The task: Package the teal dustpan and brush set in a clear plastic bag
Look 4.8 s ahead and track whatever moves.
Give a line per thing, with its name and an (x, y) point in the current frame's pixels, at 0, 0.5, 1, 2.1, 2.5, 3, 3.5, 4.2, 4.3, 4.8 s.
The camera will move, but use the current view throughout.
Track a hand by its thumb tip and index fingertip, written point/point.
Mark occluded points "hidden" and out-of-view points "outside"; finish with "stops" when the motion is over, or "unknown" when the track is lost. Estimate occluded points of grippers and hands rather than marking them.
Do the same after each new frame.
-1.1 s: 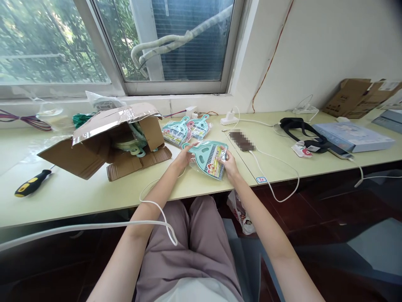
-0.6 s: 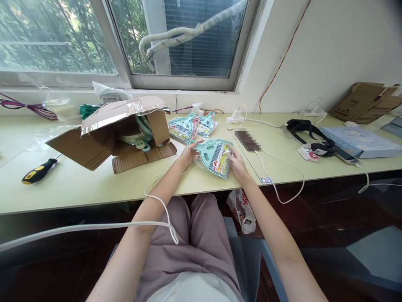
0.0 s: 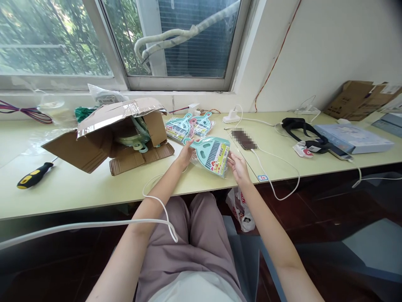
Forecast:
teal dustpan and brush set in clear bag: (212, 155) (213, 153) (232, 162) (219, 170) (220, 168) (220, 168) (222, 169) (218, 170) (219, 169) (216, 165)
left hand: (195, 139)/(201, 141) (203, 146)/(208, 149) (205, 148)/(206, 140) (204, 152)/(203, 146) (202, 151)/(202, 150) (205, 153)/(204, 151) (207, 155)/(203, 153) (208, 159)/(209, 150) (206, 157)/(207, 148) (203, 155)/(202, 145)
right hand: (230, 153)/(228, 151) (225, 154)/(225, 146) (236, 153)/(228, 144) (232, 155)/(234, 149) (233, 155)/(235, 155) (237, 157)/(237, 156) (236, 158)/(239, 154) (227, 157)/(227, 149) stops

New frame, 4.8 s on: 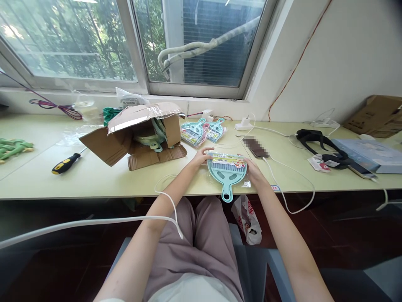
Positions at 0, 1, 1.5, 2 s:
teal dustpan and brush set in clear bag: (227, 169) (216, 140) (196, 114) hidden
left hand: (215, 158)/(215, 149) (208, 150)/(199, 139) (196, 126)/(183, 122) unknown
right hand: (241, 159)/(238, 156) (231, 152)/(240, 145) (232, 152)/(231, 145) (229, 152)/(223, 149)

